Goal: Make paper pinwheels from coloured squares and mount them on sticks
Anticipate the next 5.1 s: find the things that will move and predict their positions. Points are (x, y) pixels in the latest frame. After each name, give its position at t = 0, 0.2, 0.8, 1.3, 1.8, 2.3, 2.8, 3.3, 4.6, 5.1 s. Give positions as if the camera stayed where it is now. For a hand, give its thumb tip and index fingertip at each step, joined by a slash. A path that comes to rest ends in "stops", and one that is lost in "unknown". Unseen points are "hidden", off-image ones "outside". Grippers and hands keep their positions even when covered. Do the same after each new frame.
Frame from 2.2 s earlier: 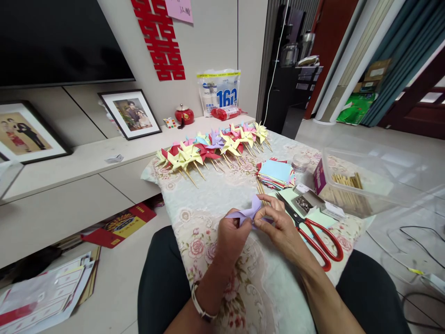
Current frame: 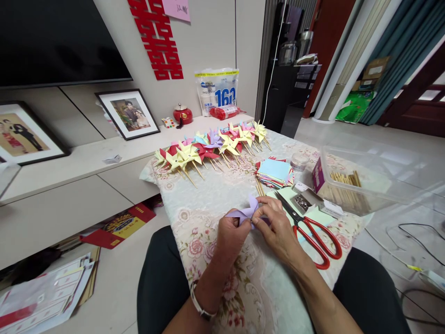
purple paper pinwheel: (248, 212) (248, 211) (252, 213) (253, 214) (254, 217) (257, 227) (258, 228) (260, 226) (260, 234) (260, 235)
left hand: (251, 220)/(249, 220) (252, 219)/(255, 215) (254, 220)/(250, 217) (256, 220)/(250, 220) (258, 222)/(255, 219) (262, 234)/(252, 232) (259, 237)/(252, 234) (260, 235)/(251, 232) (255, 240)/(248, 240) (252, 241)/(248, 240)
right hand: (255, 216)/(255, 223) (253, 217)/(251, 211) (255, 216)/(261, 188) (256, 216)/(259, 190) (257, 219)/(258, 194) (259, 232)/(257, 202) (259, 234)/(257, 205) (259, 232)/(256, 209) unknown

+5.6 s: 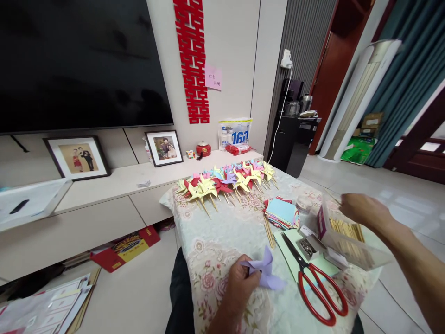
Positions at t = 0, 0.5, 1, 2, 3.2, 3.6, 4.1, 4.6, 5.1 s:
purple paper pinwheel: (265, 271) (241, 241) (245, 240) (251, 254) (266, 257) (263, 256) (267, 258) stops
wooden stick: hidden (234, 225) (231, 228) (234, 228) (243, 234) (253, 234) (263, 242) stops
left hand: (260, 273)/(254, 272) (242, 242)/(239, 240) (242, 244)/(238, 243) (232, 231)/(241, 240) (250, 223)/(248, 224) (257, 231)/(254, 233) (263, 242)/(263, 244) (261, 243)/(262, 247) (262, 243)/(262, 248)

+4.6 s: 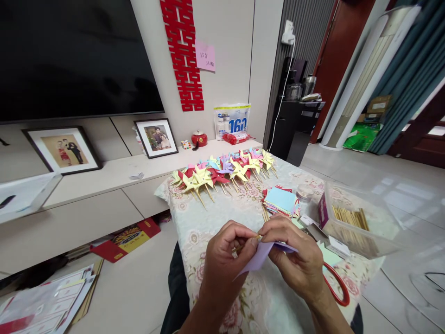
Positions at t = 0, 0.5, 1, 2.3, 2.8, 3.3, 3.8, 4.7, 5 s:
purple paper pinwheel: (263, 252) (263, 251) (264, 249) (268, 254) (271, 255) (255, 231) (252, 227) (244, 225) (245, 225)
wooden stick: (258, 238) (259, 238) (258, 237) (263, 242) (265, 245) (251, 247) (242, 249) stops
left hand: (256, 237)/(258, 242) (258, 237)/(258, 243) (255, 235)/(258, 242) (255, 250)/(267, 249) (258, 253)/(268, 256) (255, 247)/(255, 244) (256, 234)/(258, 233) (245, 227)/(246, 231) (247, 228)/(246, 233)
right hand: (267, 242)/(262, 246) (266, 243)/(263, 246) (266, 242)/(262, 245) (271, 246)/(272, 244) (273, 244)/(275, 246) (259, 231)/(260, 227) (255, 231)/(254, 223) (254, 222)/(251, 217) (253, 223)/(250, 219)

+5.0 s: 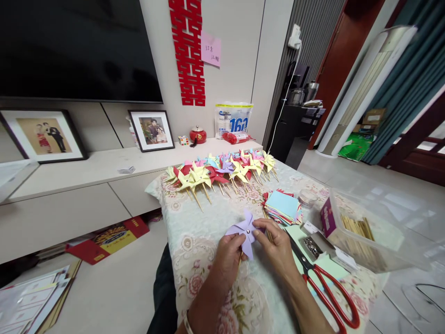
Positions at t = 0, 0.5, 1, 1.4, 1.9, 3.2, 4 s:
wooden stick: (241, 257) (241, 256) (242, 254) (242, 253) (243, 250) (245, 260) (245, 248)
left hand: (249, 235)/(248, 240) (251, 233)/(251, 233) (252, 234)/(251, 235) (258, 238)/(254, 239) (245, 229)/(247, 240) (252, 238)/(252, 229) (251, 237)/(246, 223)
right hand: (256, 230)/(253, 225) (257, 230)/(253, 224) (261, 228)/(258, 218) (262, 232)/(248, 225) (267, 226)/(263, 216) (256, 230)/(257, 226) (249, 235)/(250, 236)

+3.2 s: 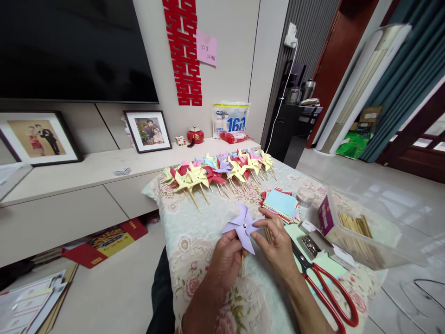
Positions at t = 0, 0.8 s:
wooden stick: (242, 261) (243, 248)
right hand: (254, 230)/(255, 226) (246, 235)/(248, 236)

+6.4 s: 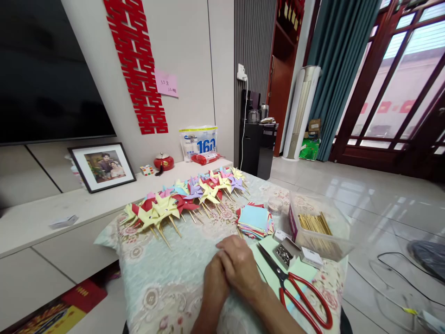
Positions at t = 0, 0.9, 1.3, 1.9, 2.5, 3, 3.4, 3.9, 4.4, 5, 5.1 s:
left hand: (234, 258)/(235, 261) (230, 264)/(235, 263) (229, 263)/(234, 264) (231, 265)/(235, 264) (233, 262)/(236, 259) (251, 230)/(246, 215) (255, 225)/(249, 215) (250, 225)/(247, 214) (246, 223)/(244, 213) (248, 225)/(245, 215) (249, 226)/(246, 217)
right hand: (225, 250)/(217, 248) (262, 239)/(253, 233) (261, 237)/(254, 232) (265, 237)/(257, 225) (262, 236)/(255, 230) (261, 237)/(254, 230) (259, 236)/(254, 235) (263, 227)/(257, 222) (263, 230)/(260, 219) (265, 224)/(260, 226) (266, 223)/(261, 224)

